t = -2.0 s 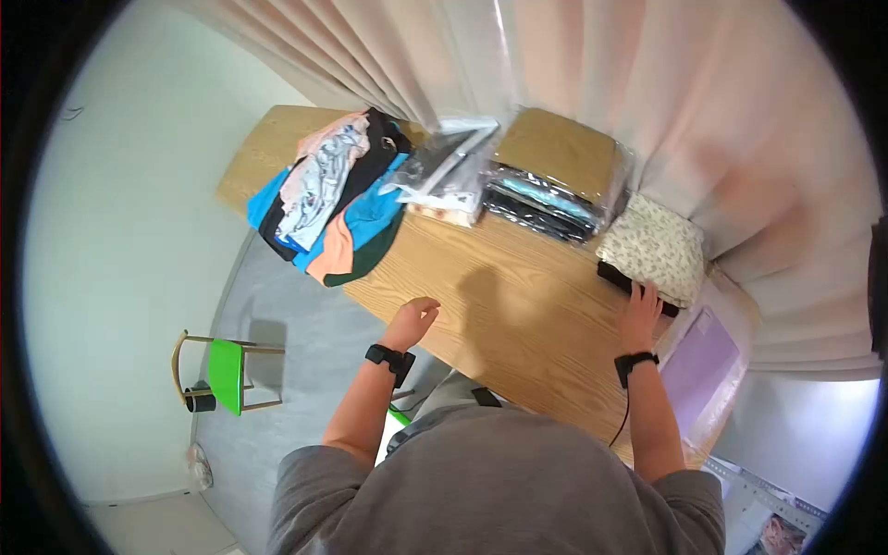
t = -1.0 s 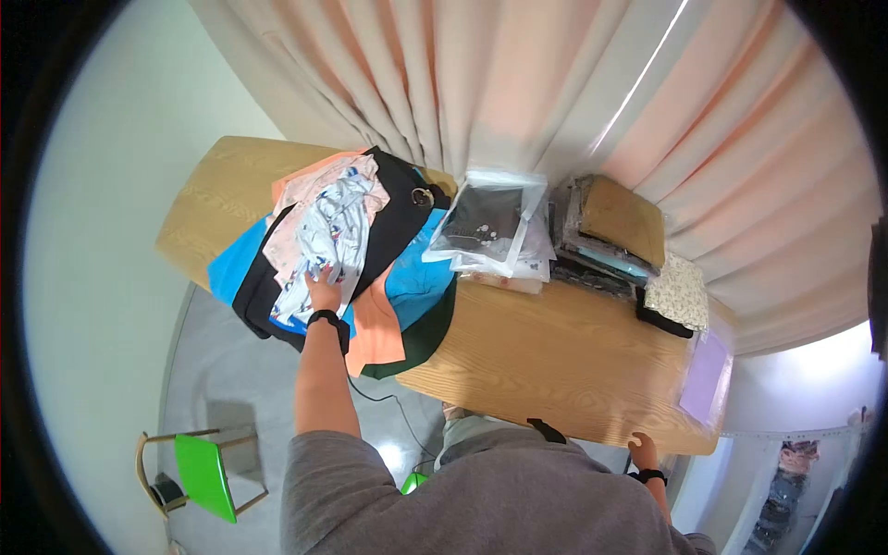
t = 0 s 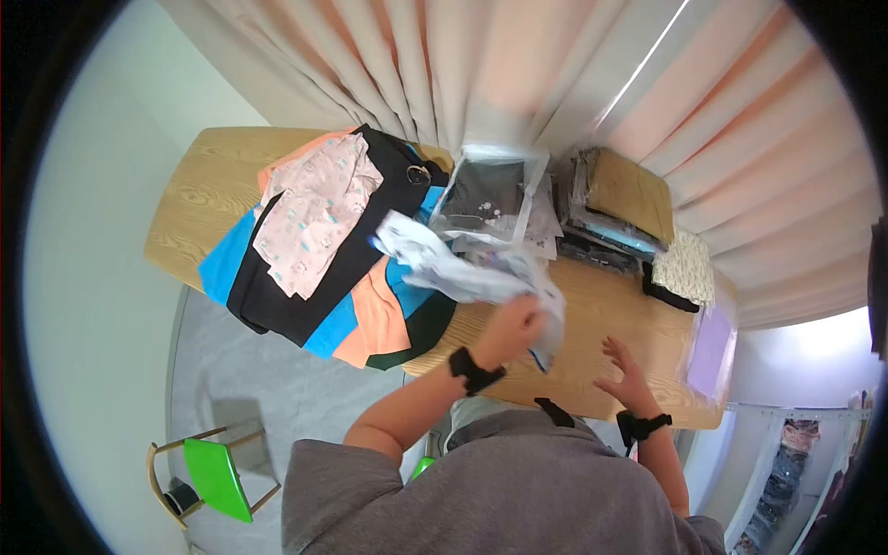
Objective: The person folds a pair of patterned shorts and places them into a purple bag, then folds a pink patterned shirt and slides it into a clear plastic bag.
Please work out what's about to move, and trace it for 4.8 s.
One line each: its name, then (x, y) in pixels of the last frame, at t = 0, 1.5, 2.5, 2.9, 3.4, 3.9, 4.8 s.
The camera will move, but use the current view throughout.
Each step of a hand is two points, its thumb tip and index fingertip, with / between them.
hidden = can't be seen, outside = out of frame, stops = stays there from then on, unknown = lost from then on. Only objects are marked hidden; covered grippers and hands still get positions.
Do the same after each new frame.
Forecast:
light blue patterned shorts: (479, 275) (616, 366) (731, 371) (735, 356) (714, 341) (737, 336) (723, 386)
light blue patterned shorts: (458, 266) (668, 338) stops
left hand: (541, 318)/(535, 318) (555, 372)/(560, 361) (676, 371)/(674, 342) (710, 312)/(705, 300) (695, 278)/(685, 299) (722, 336)/(710, 323) (731, 370)/(732, 357)
right hand: (598, 375)/(608, 342) (583, 400)/(587, 384) (742, 329)/(734, 324) (748, 333)/(743, 320) (730, 307)/(717, 311) (718, 330)/(720, 312) (692, 381)/(693, 355)

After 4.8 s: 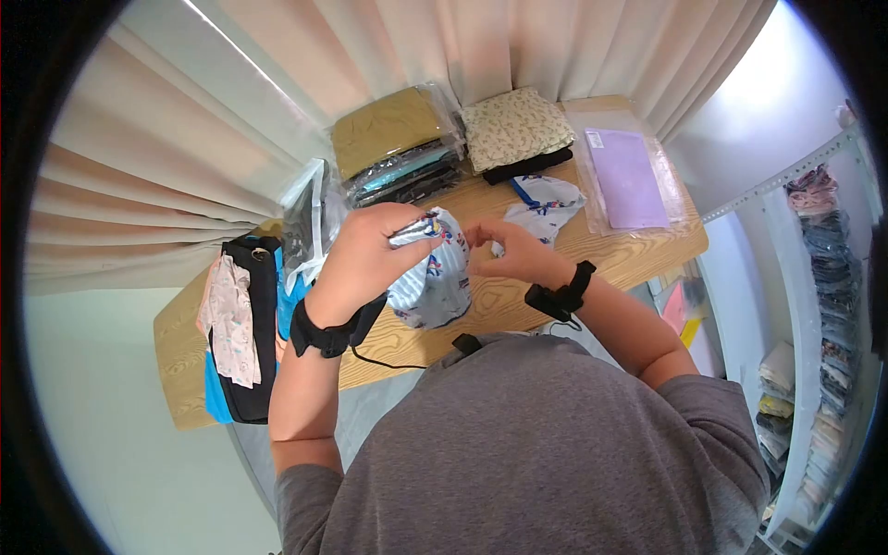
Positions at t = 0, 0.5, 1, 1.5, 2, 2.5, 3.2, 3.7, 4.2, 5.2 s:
light blue patterned shorts: (433, 271) (392, 255) (412, 292) (414, 301) (417, 296) (442, 283) (447, 285) (455, 300) stops
light blue patterned shorts: (545, 208) (545, 208) (545, 208) (545, 208) (545, 208) (545, 208) (545, 208) (532, 216) (570, 207) (549, 220)
left hand: (437, 243)/(427, 227) (341, 254)/(325, 228) (340, 304)/(339, 307) (363, 335)/(353, 337) (362, 327)/(357, 332) (426, 285)/(407, 280) (440, 336)/(432, 316) (415, 342)/(411, 328) (428, 289)/(428, 271) (508, 171)/(511, 168)
right hand: (470, 270)/(458, 240) (486, 266)/(481, 249) (490, 252)/(494, 249) (480, 292)/(493, 291) (489, 284)/(493, 281) (492, 273)/(500, 290) (488, 280)/(494, 281) (539, 234)/(549, 235) (593, 176)/(591, 166) (628, 227)/(622, 208)

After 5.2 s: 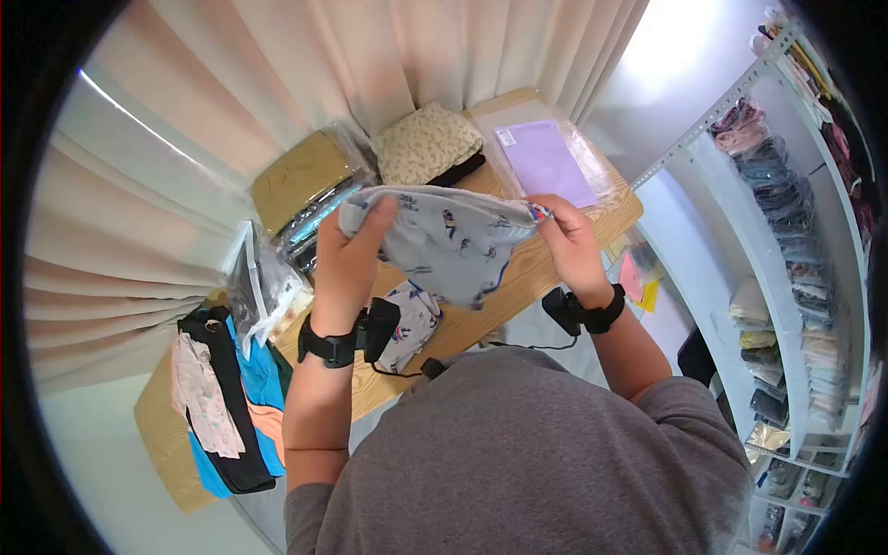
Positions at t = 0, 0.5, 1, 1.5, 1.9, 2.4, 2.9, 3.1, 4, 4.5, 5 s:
light blue patterned shorts: (447, 239) (440, 241) (448, 254) (456, 282) (441, 279) (430, 263) (418, 239) (421, 238) (407, 240) (422, 252) (455, 251)
left hand: (391, 204)/(396, 199) (366, 196)/(367, 188) (358, 232)/(362, 212) (361, 251)/(367, 237) (360, 262)/(375, 240) (357, 259)/(347, 242) (336, 219)/(342, 201) (358, 187)/(370, 183) (387, 200)/(380, 207) (400, 230)/(393, 204) (451, 238)/(447, 215)
right hand: (535, 221)/(525, 204) (531, 212)/(511, 179) (545, 222)/(516, 202) (552, 252)/(535, 243) (546, 254)/(517, 256) (500, 243)/(513, 225) (501, 201)/(494, 174) (476, 172)/(464, 171) (436, 234)/(444, 190) (434, 236)/(426, 231) (464, 269)/(456, 240)

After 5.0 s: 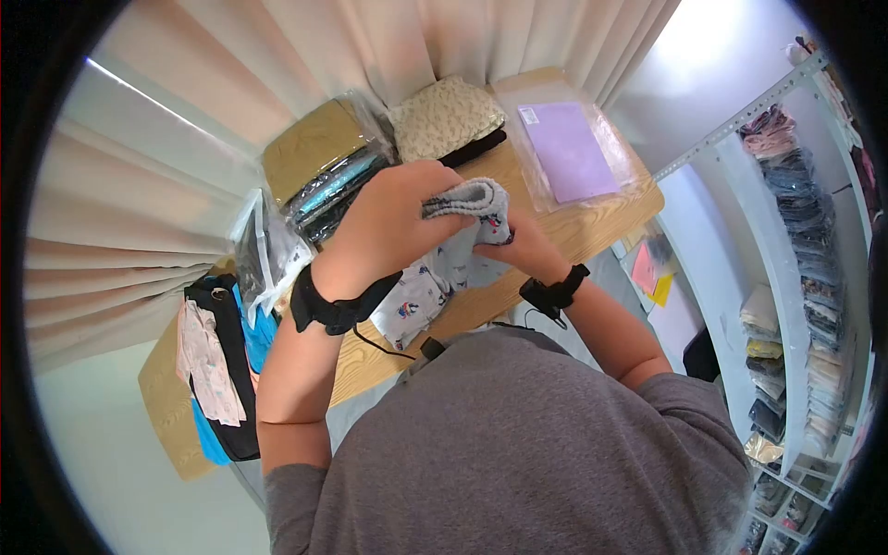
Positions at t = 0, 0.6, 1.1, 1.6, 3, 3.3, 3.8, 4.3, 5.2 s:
light blue patterned shorts: (411, 305) (411, 305) (400, 286) (403, 298) (375, 330) (375, 330) (375, 330) (375, 330) hidden
light blue patterned shorts: (469, 233) (473, 199) (539, 208) (559, 194) (421, 251) (418, 258) (308, 248) (340, 309) (368, 323)
left hand: (465, 221)/(463, 196) (480, 206)/(471, 182) (426, 276)/(407, 267) (441, 288)/(419, 276) (389, 259)/(366, 202) (398, 254)/(394, 218) (240, 271)/(217, 228) (266, 355)/(261, 343) (327, 361)/(303, 364)
right hand: (477, 251)/(471, 220) (482, 221)/(486, 172) (552, 193)/(545, 175) (580, 179)/(577, 166) (421, 249)/(411, 222) (427, 259)/(411, 228) (436, 260)/(427, 246) (443, 257)/(430, 247) (435, 287)/(431, 278)

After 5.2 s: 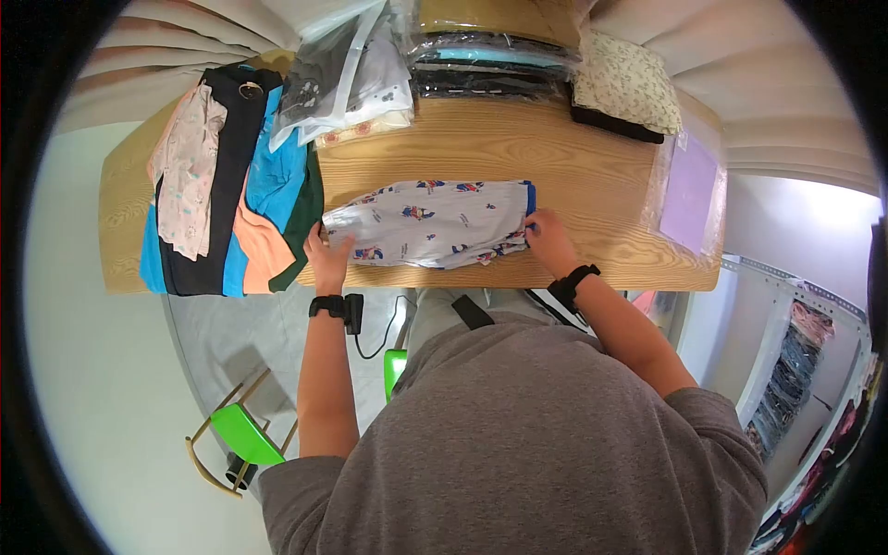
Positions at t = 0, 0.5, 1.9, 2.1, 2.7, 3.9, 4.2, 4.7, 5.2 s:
light blue patterned shorts: hidden hidden (479, 216) (476, 219) (624, 257) (686, 350) (686, 313) (738, 353) (734, 355)
light blue patterned shorts: (430, 222) (430, 221) (482, 215) (479, 218) (628, 257) (692, 352) (691, 315) (737, 352) (736, 356)
purple bag: hidden hidden hidden hidden hidden (763, 261) (682, 248) (660, 454) (751, 422)
left hand: (351, 237)/(317, 225) (359, 240)/(340, 237) (451, 252)/(426, 226) (455, 252)/(434, 222) (543, 226)/(539, 212) (705, 242)/(697, 246) (614, 235)/(615, 235) (596, 465)/(600, 453) (691, 385)/(683, 377)
right hand: (527, 232)/(528, 219) (479, 249)/(463, 219) (519, 209)/(545, 205) (505, 217)/(523, 214) (641, 270)/(636, 250) (701, 368)/(698, 355) (697, 328)/(697, 318) (739, 366)/(743, 353) (750, 366)/(748, 351)

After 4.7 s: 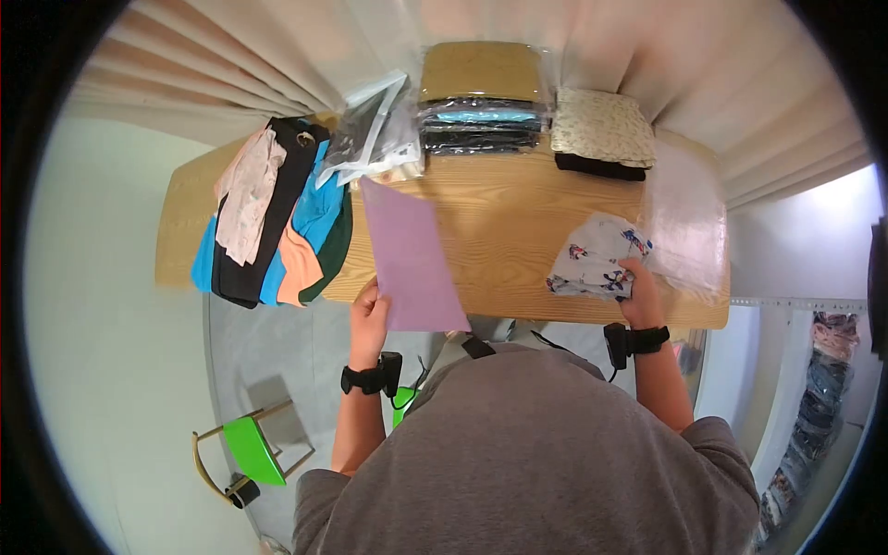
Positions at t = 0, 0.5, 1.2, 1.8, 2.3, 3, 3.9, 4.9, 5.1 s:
light blue patterned shorts: (599, 258) (610, 270) (624, 291) (623, 279) (625, 286) (623, 289) (625, 288) (624, 268) (606, 254)
light blue patterned shorts: (601, 258) (612, 270) (626, 291) (626, 279) (627, 287) (626, 289) (627, 289) (626, 268) (609, 255)
purple bag: (411, 259) (446, 194) (487, 233) (490, 236) (489, 233) (490, 233) (489, 234) (475, 222) (474, 223)
left hand: (389, 295)/(398, 293) (485, 249)/(480, 246) (495, 303)/(495, 279) (494, 304)/(496, 280) (496, 306)/(498, 283) (506, 313)/(498, 288) (522, 302)/(517, 286) (489, 254)/(493, 252) (497, 260)/(504, 254)
right hand: (614, 275)/(616, 262) (635, 276)/(633, 267) (647, 298)/(647, 287) (646, 289)/(644, 274) (644, 293)/(642, 279) (642, 294)/(637, 280) (642, 293)/(639, 280) (642, 277)/(635, 262) (634, 264)/(626, 252)

